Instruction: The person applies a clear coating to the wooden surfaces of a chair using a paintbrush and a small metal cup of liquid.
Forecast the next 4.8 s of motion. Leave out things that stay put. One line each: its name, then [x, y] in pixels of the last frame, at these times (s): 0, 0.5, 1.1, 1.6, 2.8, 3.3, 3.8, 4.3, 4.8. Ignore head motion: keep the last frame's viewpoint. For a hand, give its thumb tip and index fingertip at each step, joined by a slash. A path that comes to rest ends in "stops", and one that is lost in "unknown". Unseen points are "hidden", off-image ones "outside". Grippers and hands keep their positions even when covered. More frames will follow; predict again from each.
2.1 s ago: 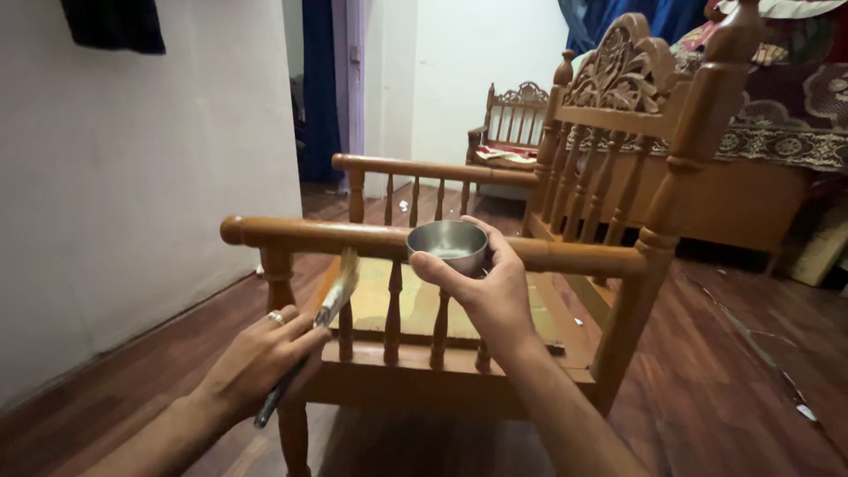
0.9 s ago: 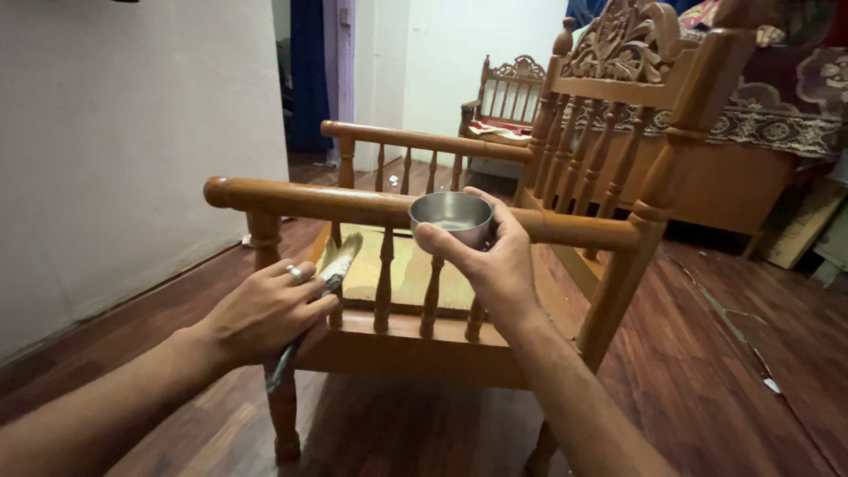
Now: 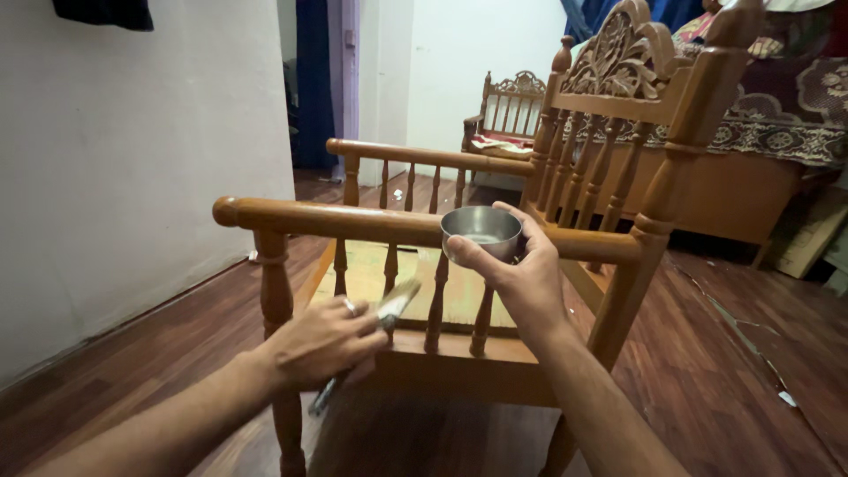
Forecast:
paintbrush with black handle: [371, 335] [375, 347] [375, 347] [378, 350] [406, 349] [427, 350] [425, 361] [436, 363] [459, 351]
small metal cup: [481, 235] [483, 242] [483, 245] [488, 246] [513, 282] [520, 280] [540, 285] [563, 290] [570, 292]
left hand: [378, 351]/[378, 338] [375, 369]/[370, 356] [387, 363]/[376, 345] [395, 368]/[384, 349] [411, 360]/[410, 350] [430, 361]/[434, 346] [438, 370]/[421, 361] [451, 378]/[440, 362] [465, 359]/[458, 352]
right hand: [454, 247]/[497, 210] [459, 257]/[496, 213] [459, 261]/[494, 219] [465, 261]/[503, 217] [491, 291]/[523, 257] [496, 288]/[526, 254] [519, 294]/[550, 260] [540, 301]/[570, 269] [549, 300]/[578, 268]

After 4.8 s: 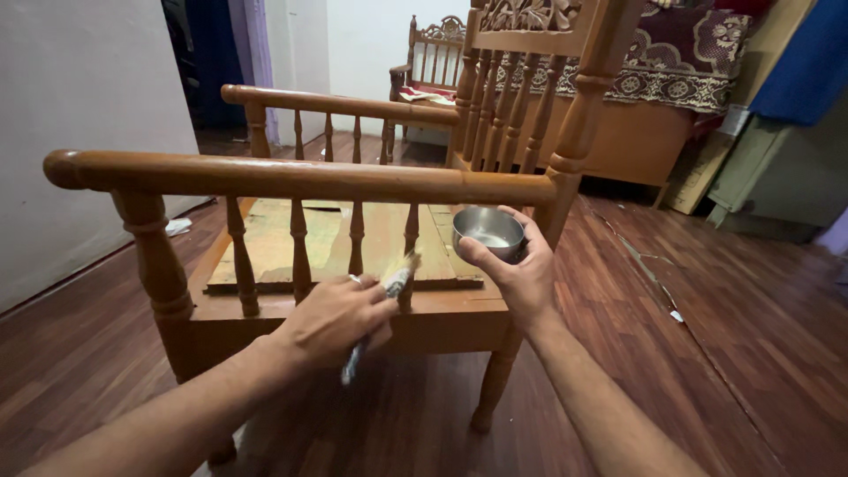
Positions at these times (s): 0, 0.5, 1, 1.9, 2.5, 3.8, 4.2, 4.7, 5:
paintbrush with black handle: [382, 309] [386, 318] [460, 272] [482, 269] [498, 266] [448, 269] [439, 274] [436, 263] [432, 263]
small metal cup: [488, 235] [485, 233] [524, 226] [570, 248] [569, 246] [557, 250] [555, 243] stops
left hand: [388, 316]/[380, 310] [390, 334]/[383, 338] [470, 283]/[472, 274] [496, 276]/[483, 268] [505, 276]/[505, 266] [451, 270]/[444, 262] [446, 276]/[437, 269] [449, 262]/[437, 260] [441, 263]/[431, 264]
right hand: [466, 244]/[495, 210] [463, 243]/[492, 209] [503, 235]/[531, 203] [550, 257]/[580, 224] [548, 257]/[577, 223] [535, 258]/[564, 224] [536, 252]/[565, 218] stops

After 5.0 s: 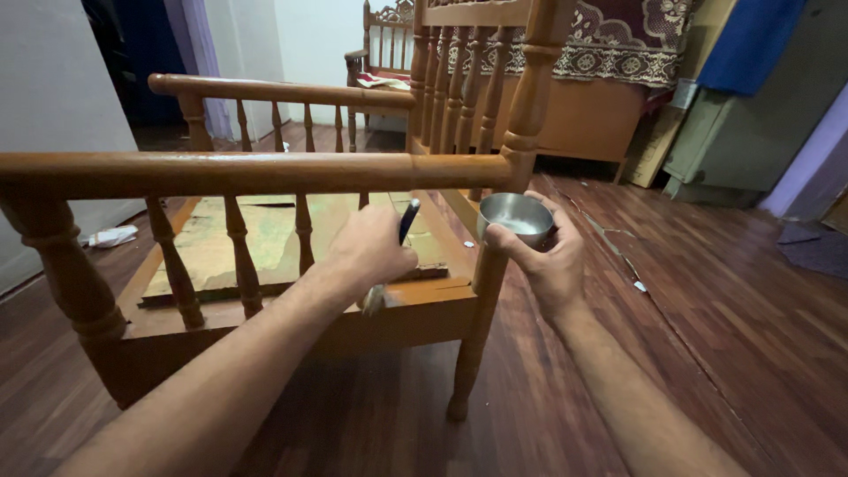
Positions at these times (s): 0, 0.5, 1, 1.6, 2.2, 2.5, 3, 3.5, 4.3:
paintbrush with black handle: [390, 256] [441, 238] [440, 229] [463, 245] [478, 233] [465, 242] [407, 279] [433, 328] [389, 379]
small metal cup: [515, 220] [537, 225] [546, 230] [545, 231] [542, 233] [536, 229] [493, 220] [509, 257] [489, 289]
left hand: [399, 255]/[389, 256] [450, 228]/[443, 229] [443, 212]/[439, 223] [475, 234]/[469, 244] [488, 237]/[473, 239] [478, 233]/[467, 237] [416, 279]/[411, 283] [438, 344]/[442, 328] [407, 388]/[399, 374]
right hand: [495, 230]/[524, 195] [516, 237]/[547, 199] [528, 240]/[554, 207] [525, 240]/[552, 206] [522, 244]/[549, 208] [518, 240]/[546, 205] [470, 232]/[500, 193] [487, 274]/[515, 234] [466, 304]/[497, 262]

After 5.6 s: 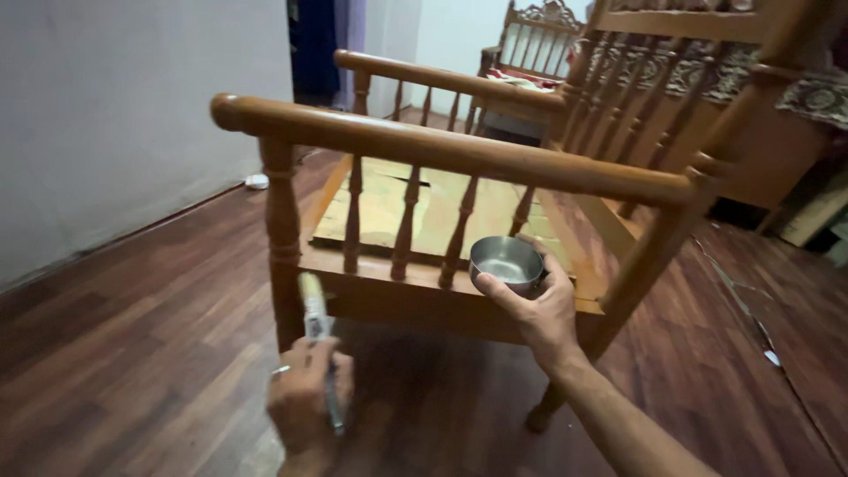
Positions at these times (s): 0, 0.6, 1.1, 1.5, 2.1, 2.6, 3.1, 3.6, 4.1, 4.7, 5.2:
paintbrush with black handle: [319, 344] [259, 338] [248, 333] [269, 349] [184, 254] [222, 254] [218, 221] [274, 233] [316, 236] [326, 282] [335, 287]
small metal cup: [506, 265] [412, 262] [367, 256] [350, 249] [330, 237] [330, 232] [347, 222] [404, 224] [439, 226] [452, 224] [459, 225]
left hand: [338, 356]/[336, 345] [274, 341]/[276, 326] [259, 337]/[263, 324] [271, 350]/[277, 338] [190, 253]/[199, 242] [246, 262]/[237, 246] [236, 238]/[231, 218] [283, 230]/[291, 215] [321, 243]/[323, 230] [336, 279]/[335, 268] [351, 275]/[353, 265]
right hand: [483, 280]/[516, 239] [385, 283]/[423, 233] [340, 275]/[382, 227] [319, 269]/[363, 220] [295, 257]/[347, 207] [294, 254]/[354, 204] [315, 242]/[366, 195] [372, 242]/[423, 194] [408, 243]/[450, 198] [424, 243]/[460, 203] [432, 240]/[469, 196]

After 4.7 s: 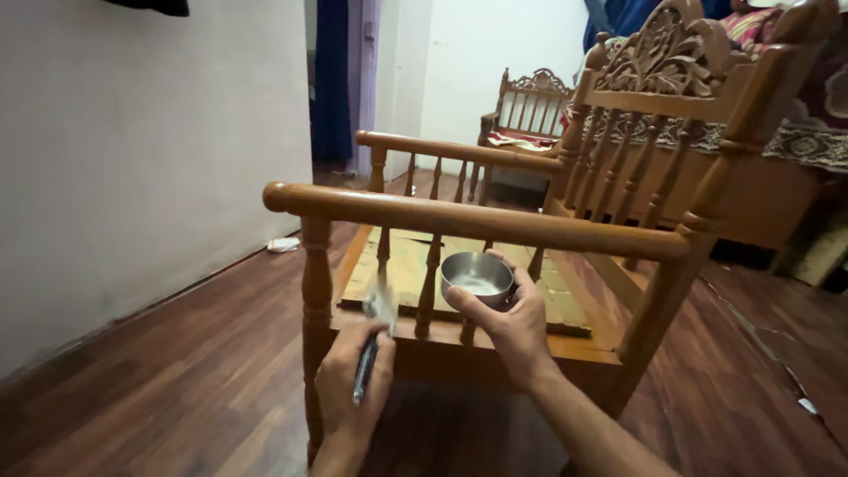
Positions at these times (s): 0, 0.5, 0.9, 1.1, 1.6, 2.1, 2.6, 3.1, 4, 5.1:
paintbrush with black handle: [374, 334] [381, 338] [413, 310] [414, 314] [427, 324] [443, 316] [427, 336] [428, 353] [487, 310] [501, 336]
small metal cup: [477, 280] [483, 280] [500, 285] [503, 289] [506, 289] [514, 291] [520, 293] [527, 292] [563, 294] [572, 291]
left hand: [382, 330]/[380, 321] [394, 326]/[394, 318] [423, 310]/[422, 301] [424, 312]/[426, 305] [444, 324]/[438, 316] [459, 326]/[451, 313] [439, 335]/[434, 323] [443, 349]/[440, 339] [500, 323]/[497, 311] [517, 336]/[512, 325]
right hand: [456, 296]/[482, 261] [463, 294]/[490, 255] [477, 300]/[505, 263] [481, 302]/[508, 267] [483, 304]/[513, 265] [492, 306]/[521, 267] [501, 304]/[527, 268] [510, 302]/[533, 266] [545, 302]/[569, 270] [550, 301]/[578, 268]

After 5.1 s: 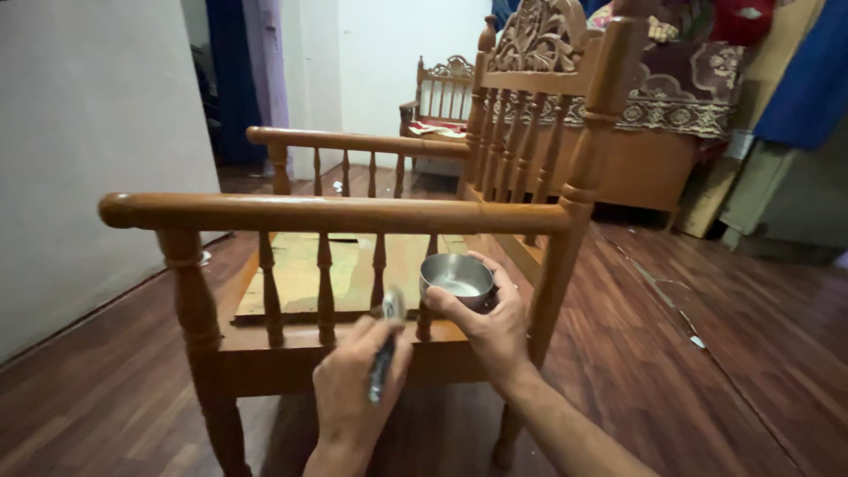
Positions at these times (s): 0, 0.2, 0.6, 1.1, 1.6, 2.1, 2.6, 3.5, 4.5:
paintbrush with black handle: [388, 338] [398, 309] [402, 311] [387, 353] [385, 368] [352, 425] [384, 424] [175, 446] [150, 467]
small metal cup: [457, 281] [466, 282] [471, 284] [452, 281] [440, 283] [473, 308] [453, 314] [318, 332] [229, 419]
left hand: [404, 336]/[400, 325] [412, 308]/[411, 294] [412, 309]/[415, 296] [398, 351]/[397, 339] [396, 367]/[396, 359] [364, 423]/[356, 413] [395, 436]/[392, 421] [189, 439]/[185, 426] [140, 458]/[154, 447]
right hand: [433, 294]/[464, 256] [443, 292]/[473, 255] [448, 294]/[478, 258] [429, 292]/[459, 257] [418, 298]/[442, 259] [453, 316]/[478, 282] [433, 326]/[457, 289] [289, 355]/[333, 305] [194, 440]/[247, 383]

